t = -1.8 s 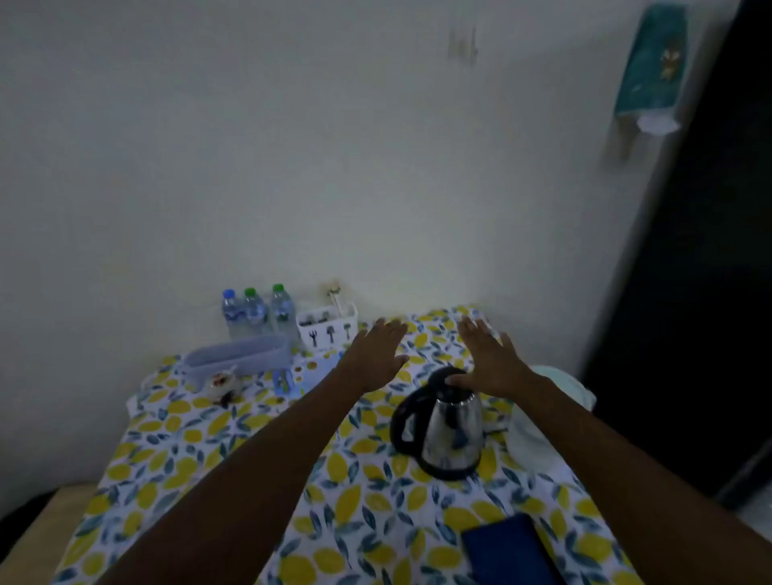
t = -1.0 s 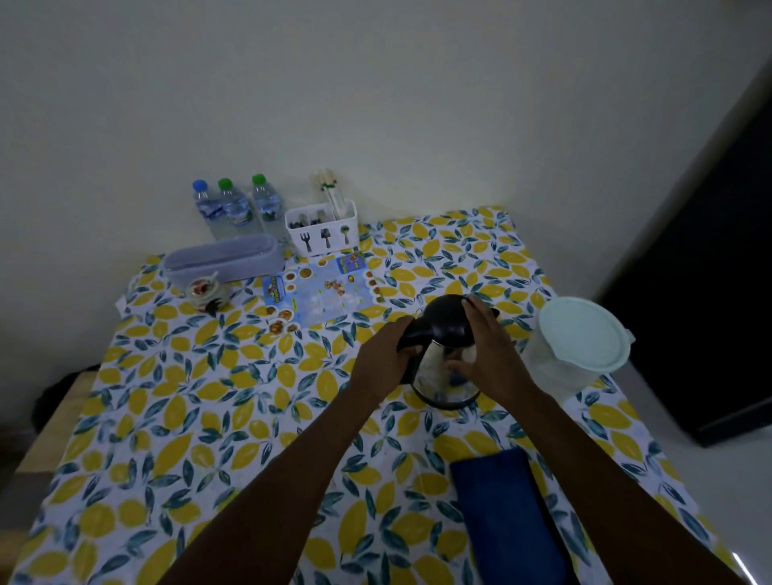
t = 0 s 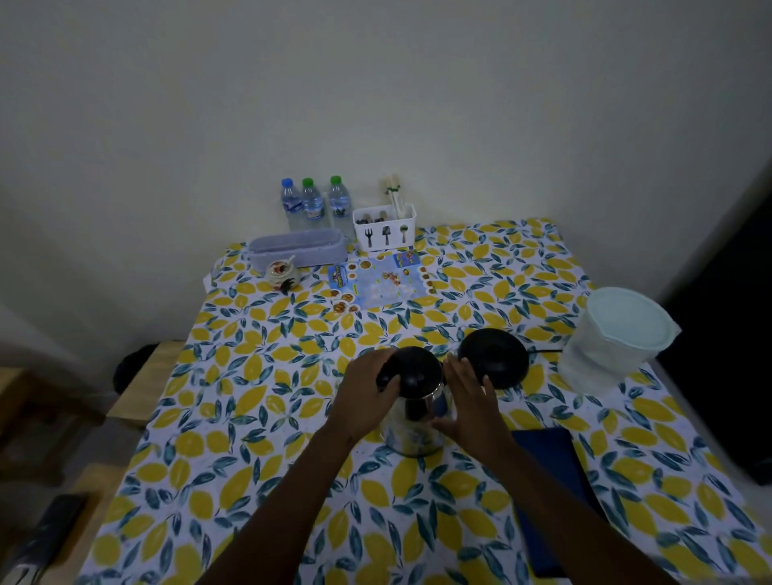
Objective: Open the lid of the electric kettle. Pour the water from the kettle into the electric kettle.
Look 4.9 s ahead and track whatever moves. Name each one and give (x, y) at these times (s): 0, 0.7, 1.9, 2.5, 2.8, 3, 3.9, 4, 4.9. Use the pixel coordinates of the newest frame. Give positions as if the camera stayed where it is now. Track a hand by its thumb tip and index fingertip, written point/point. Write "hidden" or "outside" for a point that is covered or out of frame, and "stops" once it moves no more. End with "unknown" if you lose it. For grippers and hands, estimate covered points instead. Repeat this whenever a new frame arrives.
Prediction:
plastic water pitcher with mint lid: (614, 341) (614, 341) (614, 341) (615, 331) (610, 333) (611, 333) (548, 359) (527, 362) (498, 355)
left hand: (400, 375)/(390, 350) (380, 357)/(375, 337) (596, 373)/(593, 340) (658, 362)/(647, 312) (647, 356)/(651, 311) (646, 356)/(656, 310) (584, 396)/(593, 326) (563, 409)/(568, 335) (509, 385)/(486, 313)
right hand: (425, 418)/(446, 365) (423, 421)/(447, 361) (633, 413)/(665, 372) (673, 316)/(658, 325) (660, 306)/(644, 337) (653, 312)/(666, 334) (591, 325)/(595, 344) (573, 327)/(579, 347) (504, 298)/(530, 316)

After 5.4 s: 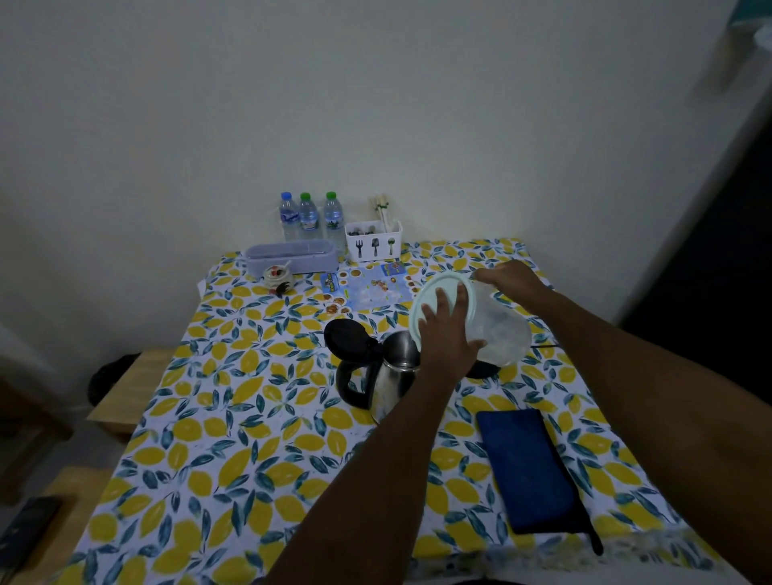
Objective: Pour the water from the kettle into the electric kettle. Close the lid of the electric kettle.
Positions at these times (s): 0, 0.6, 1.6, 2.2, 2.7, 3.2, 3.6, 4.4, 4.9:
plastic water pitcher with mint lid: (476, 321) (480, 322) (479, 324) (478, 325) (481, 336) (541, 340) (572, 335) (582, 340) (582, 340)
left hand: (486, 344)/(459, 288) (488, 343)/(459, 290) (486, 344)/(453, 295) (485, 347)/(451, 295) (494, 357)/(484, 298) (557, 358)/(565, 309) (589, 349)/(603, 310) (599, 351)/(594, 323) (471, 354)/(466, 330)
right hand: (472, 276)/(494, 284) (474, 277)/(497, 284) (467, 278)/(493, 291) (465, 279)/(490, 289) (497, 290)/(512, 305) (574, 309)/(581, 325) (608, 312)/(609, 324) (629, 322)/(618, 315) (491, 377)/(506, 331)

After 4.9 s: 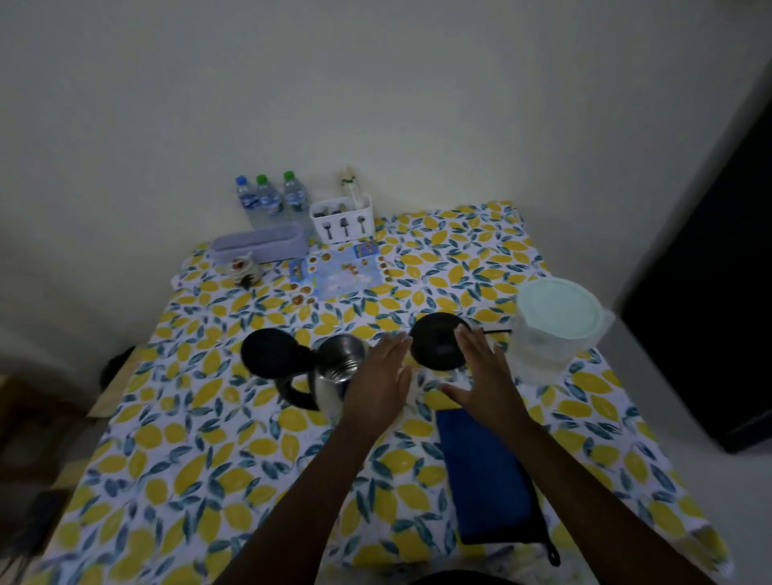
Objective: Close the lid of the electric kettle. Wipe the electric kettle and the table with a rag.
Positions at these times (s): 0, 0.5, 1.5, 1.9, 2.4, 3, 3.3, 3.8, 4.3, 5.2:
steel electric kettle with black lid and handle: (337, 381) (349, 387) (360, 390) (350, 383) (350, 383) (351, 386) (352, 396) (348, 399) (354, 385) (350, 379)
dark blue rag: (489, 480) (489, 480) (489, 480) (489, 480) (482, 461) (373, 347) (345, 364) (340, 375) (370, 341) (354, 424)
left hand: (403, 363)/(401, 334) (288, 368)/(240, 335) (355, 365)/(365, 344) (420, 428)/(428, 405) (420, 436)/(427, 415) (312, 362)/(305, 352) (313, 363)/(311, 354) (308, 365)/(308, 354) (312, 367)/(308, 357) (311, 365)/(315, 351)
right hand: (430, 385)/(451, 331) (355, 397)/(378, 340) (376, 399)/(396, 351) (446, 458)/(463, 422) (471, 457)/(471, 438) (361, 332)/(357, 308) (319, 329)/(331, 331) (314, 342)/(329, 340) (350, 344)/(354, 352) (359, 419)/(389, 401)

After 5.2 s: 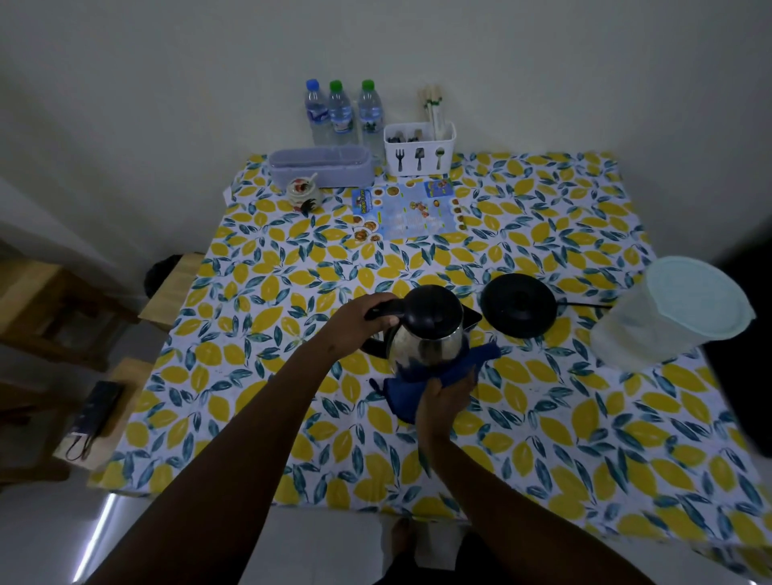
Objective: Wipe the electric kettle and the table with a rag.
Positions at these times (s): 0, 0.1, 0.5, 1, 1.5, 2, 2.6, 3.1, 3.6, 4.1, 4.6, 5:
steel electric kettle with black lid and handle: (427, 334) (428, 332) (424, 329) (432, 279) stops
dark blue rag: (428, 381) (429, 382) (440, 374) (505, 371) (477, 373) (435, 402) (442, 407) (457, 441) (482, 437) (479, 430) (477, 394) (551, 446)
left hand: (398, 316)/(400, 300) (397, 317)/(398, 299) (390, 324)/(386, 305) (402, 279)/(401, 268) (366, 371)/(354, 336) (350, 422)/(329, 382) (349, 424)/(330, 382) (348, 425)/(329, 383) (413, 450)/(389, 395) (412, 449)/(388, 394) (398, 454)/(383, 405) (445, 450)/(437, 411)
right hand: (436, 378)/(466, 363) (441, 376)/(469, 361) (445, 368)/(469, 344) (478, 371)/(498, 341) (450, 369)/(457, 344) (423, 411)/(413, 385) (427, 408)/(416, 382) (448, 456)/(430, 436) (471, 433)/(460, 418) (466, 443)/(455, 414) (460, 411)/(453, 380) (537, 457)/(540, 422)

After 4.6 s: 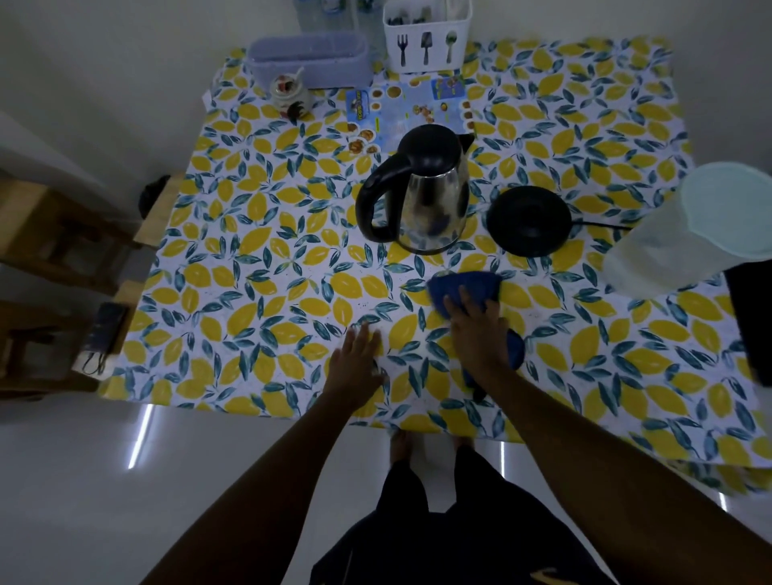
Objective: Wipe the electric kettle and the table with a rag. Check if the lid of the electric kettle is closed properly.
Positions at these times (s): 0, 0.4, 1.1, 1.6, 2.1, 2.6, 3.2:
steel electric kettle with black lid and handle: (428, 191) (428, 191) (428, 191) (428, 191) (425, 193) (515, 169) (538, 183)
dark blue rag: (474, 320) (545, 371) (561, 371) (551, 375) stops
left hand: (388, 376)/(375, 329) (435, 372)/(430, 336) (480, 370)/(472, 332) (402, 222)/(388, 188) (387, 190)/(380, 162) (480, 150)/(481, 124) (509, 150)/(512, 122)
right hand: (453, 336)/(449, 305) (529, 381)/(536, 349) (539, 357)/(547, 332) (445, 225)/(468, 159) (423, 200)/(440, 127) (515, 172)/(568, 92) (531, 185)/(593, 120)

